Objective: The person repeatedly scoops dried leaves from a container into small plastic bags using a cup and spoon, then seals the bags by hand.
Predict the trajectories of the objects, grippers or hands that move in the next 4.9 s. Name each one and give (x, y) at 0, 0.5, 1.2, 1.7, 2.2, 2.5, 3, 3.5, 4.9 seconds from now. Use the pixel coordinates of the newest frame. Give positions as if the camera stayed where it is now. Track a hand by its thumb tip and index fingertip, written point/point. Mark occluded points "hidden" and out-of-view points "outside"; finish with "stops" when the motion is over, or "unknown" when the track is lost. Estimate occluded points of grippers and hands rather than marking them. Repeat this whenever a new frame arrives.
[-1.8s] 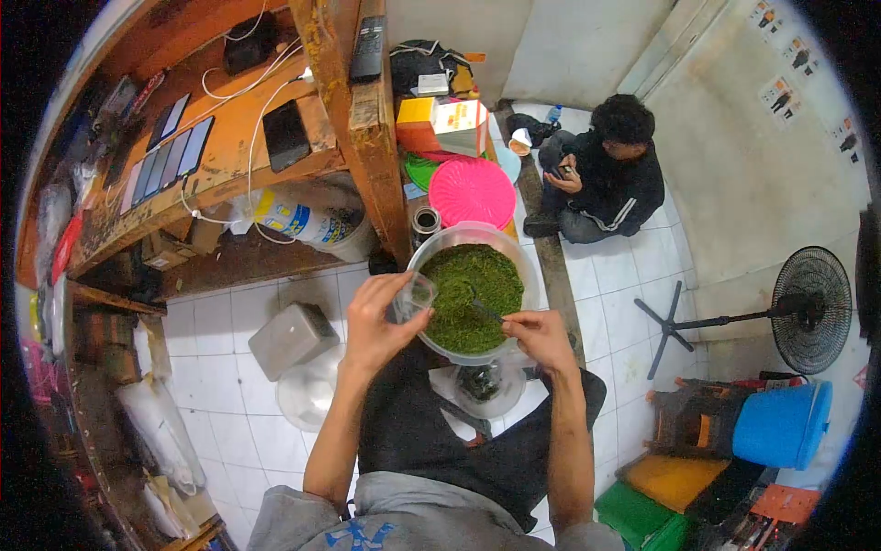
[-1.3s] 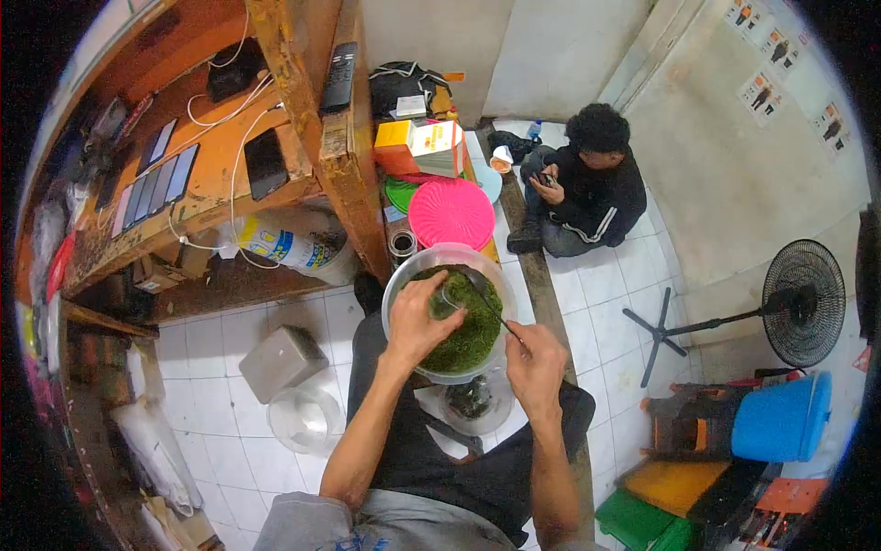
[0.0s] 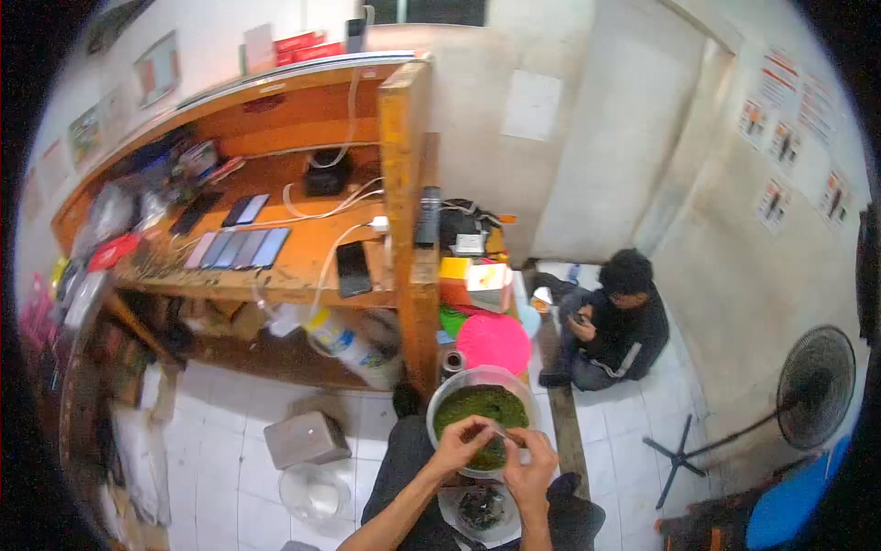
small clear plastic bag: (496, 439) (513, 481) hidden hidden hidden hidden hidden hidden hidden
small clear plastic bag: hidden hidden hidden (521, 451) (533, 460) (534, 481) (516, 498) (515, 507) (508, 504)
left hand: (493, 432)/(496, 428) (515, 471)/(514, 469) (481, 508)/(479, 485) (479, 511)/(477, 493) (506, 502)/(507, 498) (528, 490)/(528, 488) (513, 500)/(511, 503) (517, 507)/(513, 510) (497, 496)/(502, 482)
right hand: (510, 442)/(514, 434) (525, 473)/(536, 464) (523, 490)/(529, 483) (522, 455)/(524, 452) (538, 464)/(540, 463) (535, 489)/(535, 489) (520, 506)/(531, 492) (525, 506)/(528, 499) (512, 513)/(516, 502)

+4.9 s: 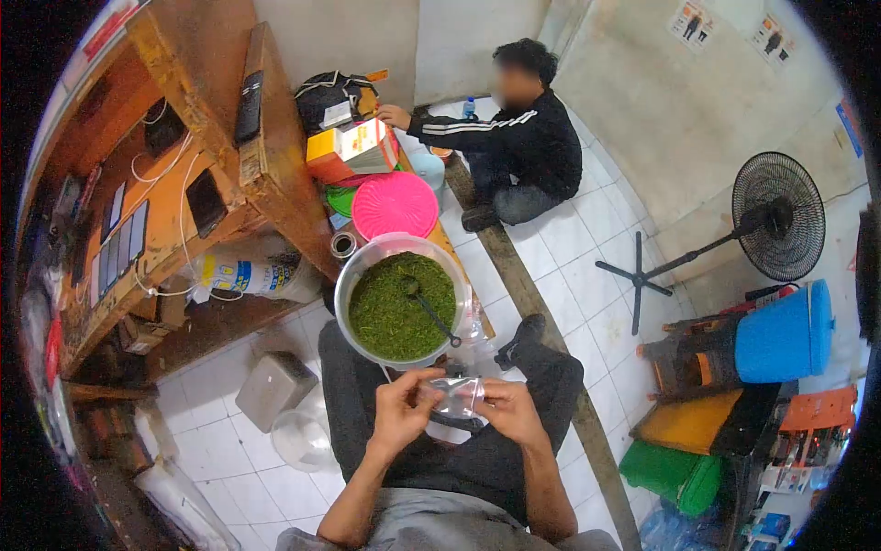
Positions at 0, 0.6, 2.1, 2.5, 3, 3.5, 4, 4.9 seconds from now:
black measuring spoon: (431, 311) (431, 311) (438, 289) (430, 305) (421, 324) stops
small clear plastic bag: (456, 397) (414, 391) (390, 294) (385, 286) (393, 303) (405, 304) (448, 361) hidden
left hand: (439, 393)/(437, 373) (424, 409)/(411, 375) (402, 304)/(382, 275) (401, 300)/(369, 266) (386, 293)/(390, 286) (394, 291)/(399, 294) (442, 346)/(441, 343) (447, 408)/(450, 403)
right hand: (465, 405)/(464, 390) (427, 363)/(426, 351) (453, 317)/(448, 303) (394, 292)/(391, 281) (404, 300)/(402, 292) (422, 301)/(421, 295) (457, 352)/(463, 339) (465, 340)/(466, 331)

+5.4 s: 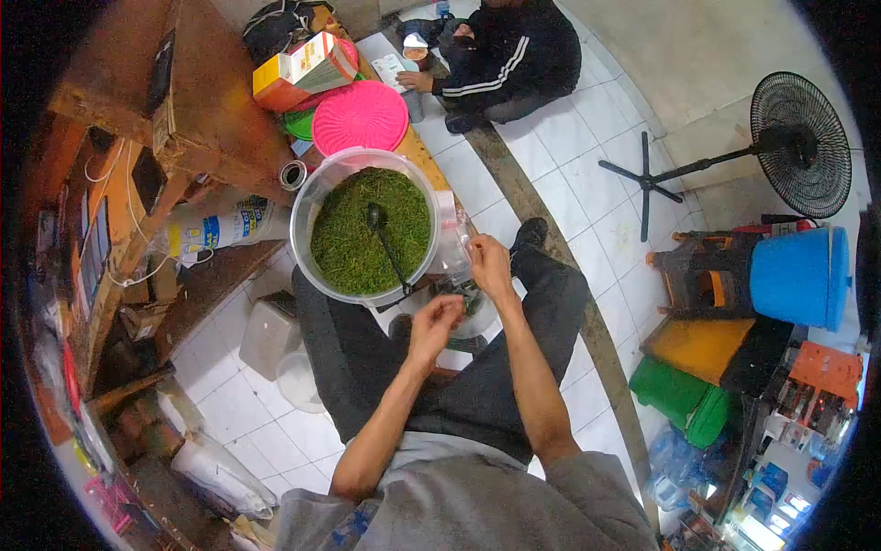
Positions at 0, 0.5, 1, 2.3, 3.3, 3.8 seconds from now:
black measuring spoon: (390, 248) (390, 248) (390, 248) (390, 248) (354, 217) (359, 253)
small clear plastic bag: (457, 253) (460, 292) (453, 313) (407, 321) (282, 323) (267, 293)
left hand: (458, 305)/(461, 299) (455, 294)/(457, 297) (443, 302)/(449, 305) (386, 318)/(353, 265) (308, 335)/(267, 306) (291, 300)/(253, 270)
right hand: (471, 246)/(471, 244) (459, 303)/(463, 298) (456, 304)/(461, 302) (421, 325)/(417, 308) (364, 238)/(366, 233) (363, 263)/(364, 263)

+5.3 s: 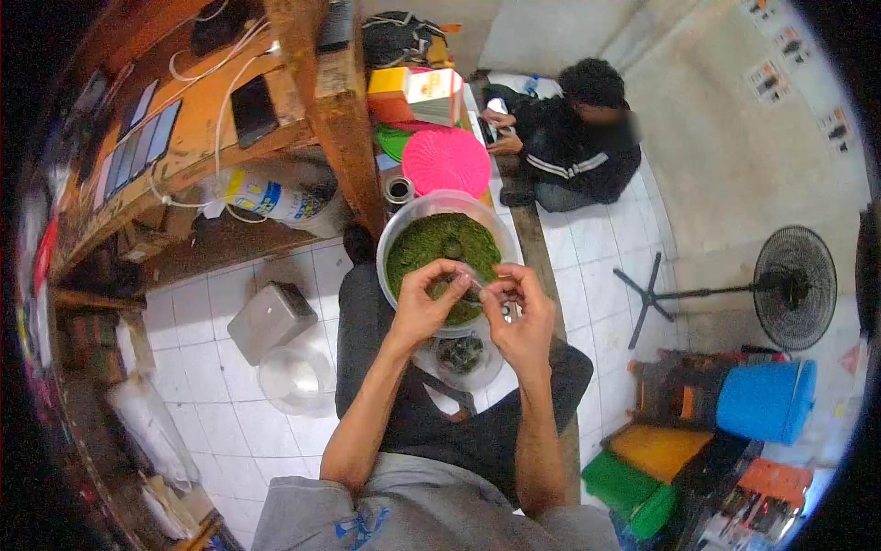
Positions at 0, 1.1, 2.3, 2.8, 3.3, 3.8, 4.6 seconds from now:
small clear plastic bag: (467, 285) (511, 392) hidden hidden hidden hidden hidden
left hand: (468, 278)/(467, 277) (506, 377)/(503, 376) (493, 353)/(498, 352) (492, 355)/(495, 359) (498, 359)/(496, 363) (499, 359)/(497, 366) (493, 350)/(498, 303)
right hand: (487, 292)/(495, 274) (520, 393)/(528, 384) (531, 339)/(527, 340) (522, 346)/(519, 343) (510, 367)/(517, 349) (510, 362)/(514, 343) (507, 365)/(508, 343)

